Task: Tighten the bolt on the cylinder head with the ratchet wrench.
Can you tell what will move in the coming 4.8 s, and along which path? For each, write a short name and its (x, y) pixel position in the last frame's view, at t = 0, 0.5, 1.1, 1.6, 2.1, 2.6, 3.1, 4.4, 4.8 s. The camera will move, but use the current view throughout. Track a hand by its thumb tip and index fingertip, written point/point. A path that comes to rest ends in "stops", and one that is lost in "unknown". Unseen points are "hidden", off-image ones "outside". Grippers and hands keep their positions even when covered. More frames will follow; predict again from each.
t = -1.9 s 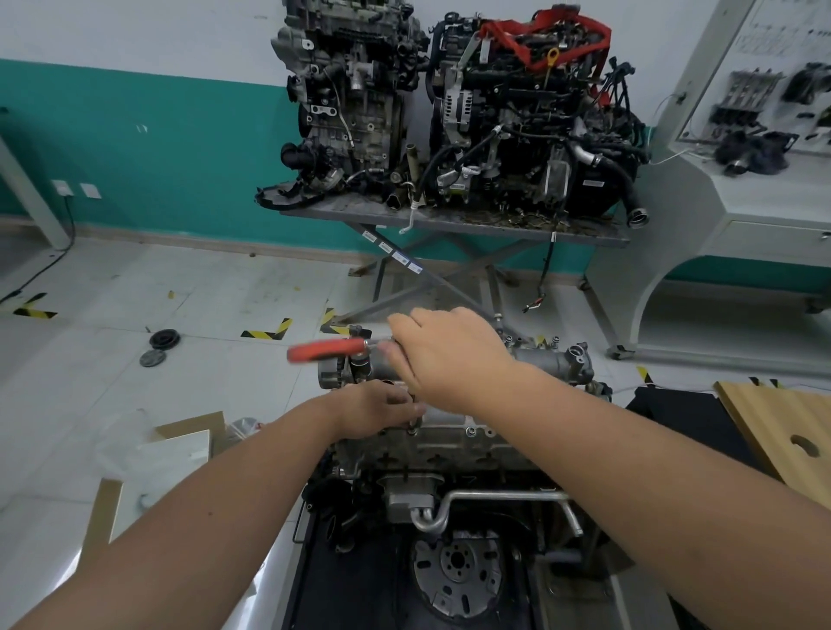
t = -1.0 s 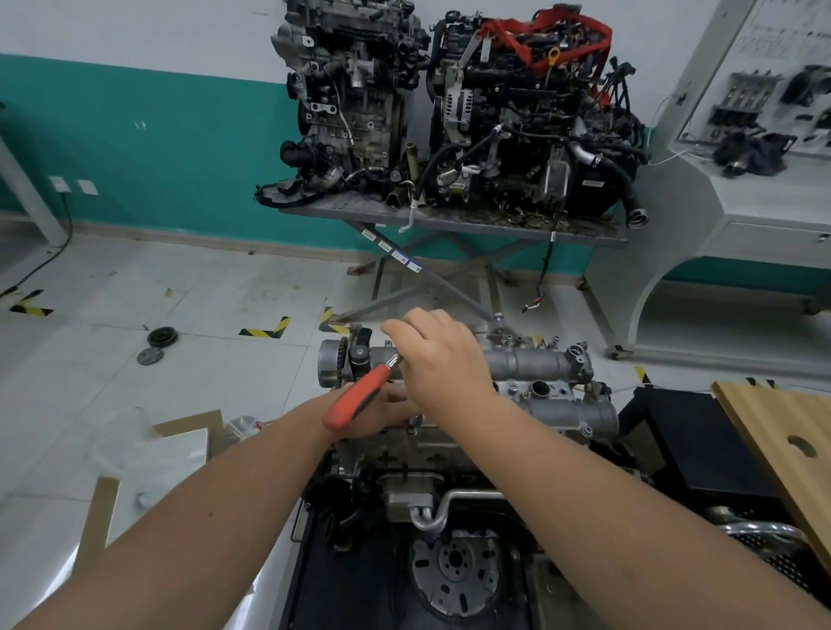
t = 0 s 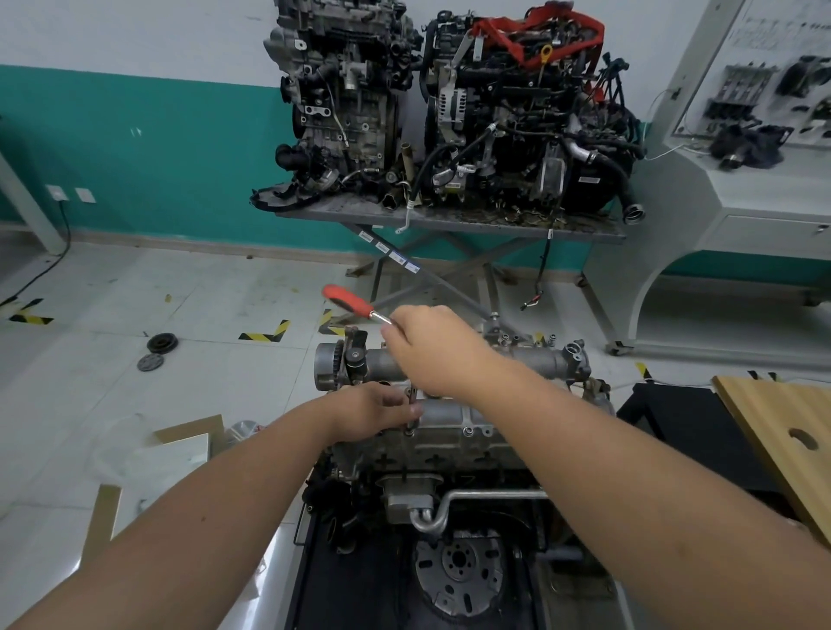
red-handled ratchet wrench with extension: (365, 309) (474, 351) (349, 366) (363, 311) (452, 372) (346, 360) (358, 317) (394, 394) (370, 387)
left hand: (426, 411)/(401, 429) (423, 410)/(420, 421) (402, 412)/(401, 400) (422, 412)/(404, 429) (424, 414)/(417, 424) (385, 401)/(386, 388) (423, 416)/(408, 422) (398, 413)/(389, 405) (396, 410)/(399, 392)
right hand: (384, 318)/(395, 342) (413, 309)/(404, 290) (369, 357)/(374, 322) (385, 328)/(382, 347) (403, 318)/(389, 303) (356, 353)/(375, 325) (374, 321)/(391, 345) (373, 350)/(397, 354) (393, 352)/(393, 348)

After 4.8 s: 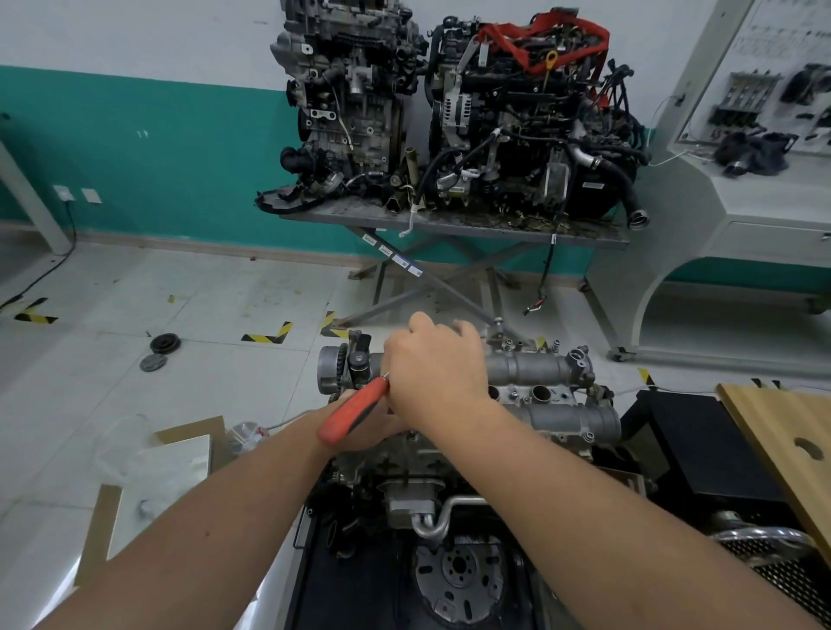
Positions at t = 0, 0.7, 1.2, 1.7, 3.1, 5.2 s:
red-handled ratchet wrench with extension: (374, 391) (428, 304) (452, 307) (376, 315) (472, 392) (382, 311)
left hand: (399, 414)/(402, 396) (423, 418)/(408, 429) (424, 420)/(410, 428) (426, 421)/(420, 423) (496, 374)/(458, 373) (413, 328)/(423, 335)
right hand: (397, 357)/(397, 352) (396, 334)/(402, 341) (419, 312)/(414, 319) (401, 341)/(371, 350) unknown

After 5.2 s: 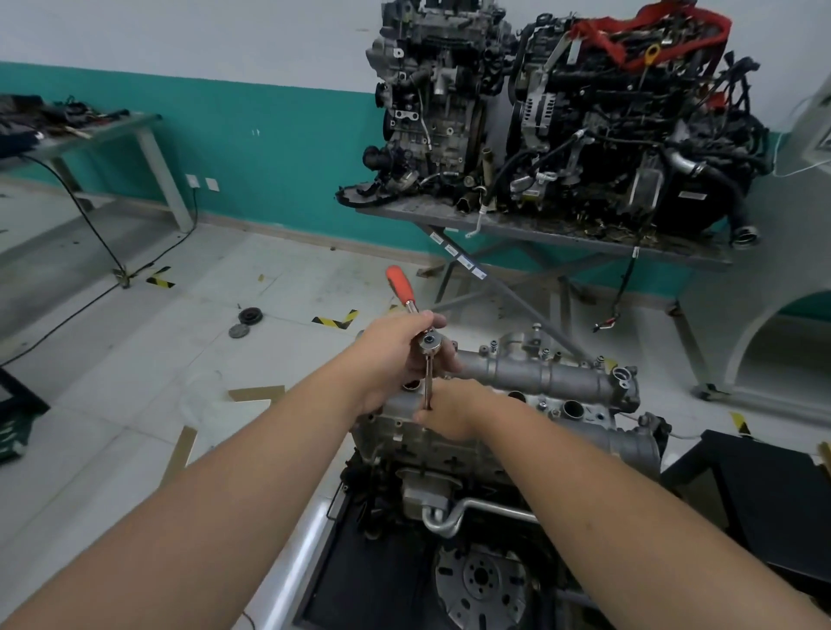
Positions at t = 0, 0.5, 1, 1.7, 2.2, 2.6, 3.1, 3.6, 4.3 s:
red-handled ratchet wrench with extension: (408, 299) (498, 354) (389, 371) (439, 294) (453, 381) (450, 338) (447, 295) (411, 382) (417, 294)
left hand: (429, 317)/(442, 326) (485, 352)/(454, 347) (426, 308)/(456, 310) (439, 322)/(441, 336) (476, 346)/(458, 329) unknown

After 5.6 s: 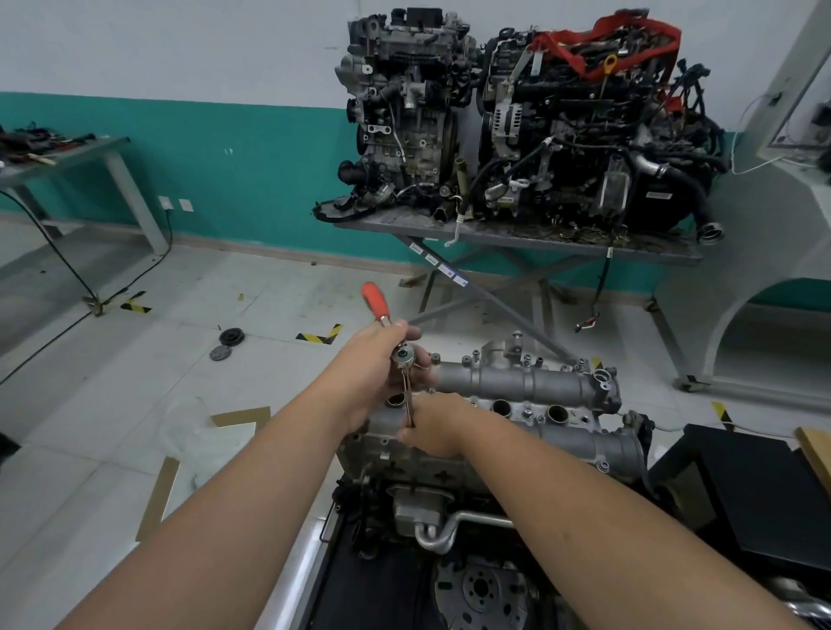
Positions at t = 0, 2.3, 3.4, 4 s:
red-handled ratchet wrench with extension: (382, 313) (369, 396) (471, 339) (358, 325)
left hand: (401, 323)/(419, 338) (405, 324)/(434, 321) (456, 344)/(431, 347) (391, 318)/(419, 330)
right hand: (398, 431)/(410, 430) (408, 426)/(408, 412) (399, 431)/(408, 418) (401, 427)/(405, 425)

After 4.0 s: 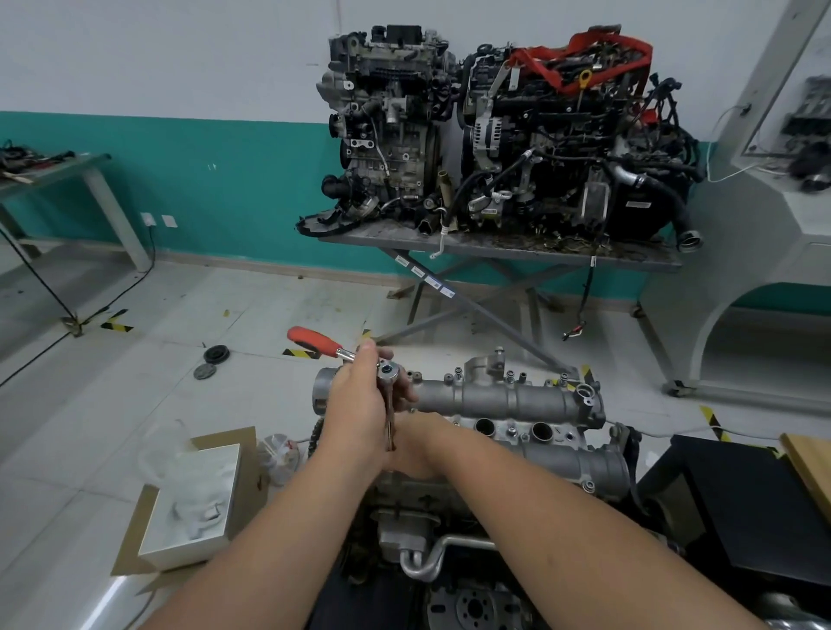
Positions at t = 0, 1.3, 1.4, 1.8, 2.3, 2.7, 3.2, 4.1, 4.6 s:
red-handled ratchet wrench with extension: (332, 348) (418, 417) (356, 425) (334, 352) (383, 328) (450, 394) (310, 371) (445, 360) (343, 425)
left hand: (365, 341)/(393, 353) (421, 375)/(414, 367) (374, 349)/(400, 346) (367, 350)/(389, 353) (394, 357)/(401, 371) (428, 390)/(400, 392) (345, 350)/(380, 355) (427, 366)/(400, 375) (358, 346)/(393, 346)

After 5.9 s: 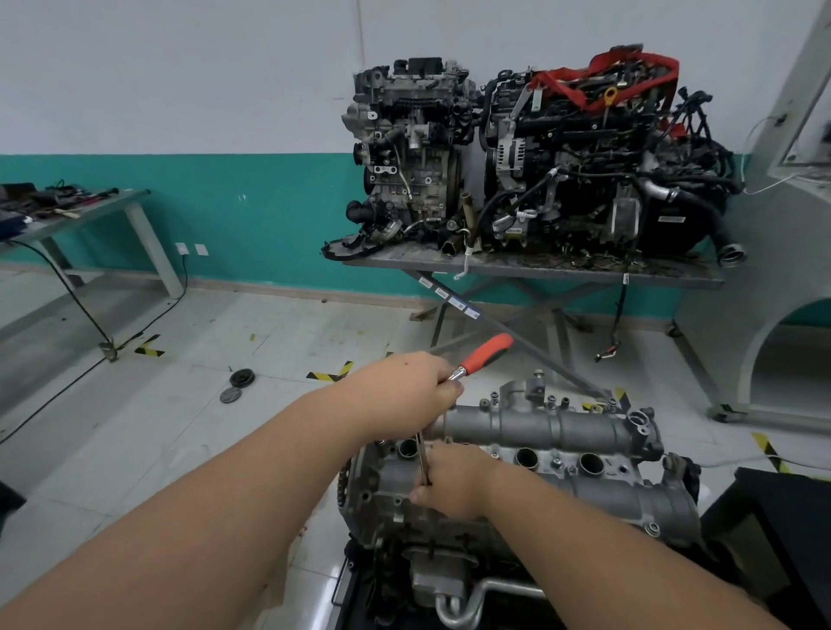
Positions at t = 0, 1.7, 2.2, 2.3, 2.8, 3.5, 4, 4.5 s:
red-handled ratchet wrench with extension: (470, 365) (422, 352) (499, 406) (494, 435) (352, 423) (432, 352) (498, 423) (347, 420)
left hand: (461, 378)/(443, 401) (435, 364)/(446, 381) (483, 408)/(448, 408) (489, 418)/(444, 419) (398, 372)/(431, 374) (440, 382)/(447, 390) (484, 419)/(455, 412) (384, 370)/(418, 374)
right hand: (412, 488)/(437, 495) (412, 492)/(430, 488) (413, 491)/(427, 487) (413, 485)/(416, 469) (419, 488)/(420, 488) (413, 492)/(433, 497) (414, 487)/(423, 479) (420, 480)/(418, 485)

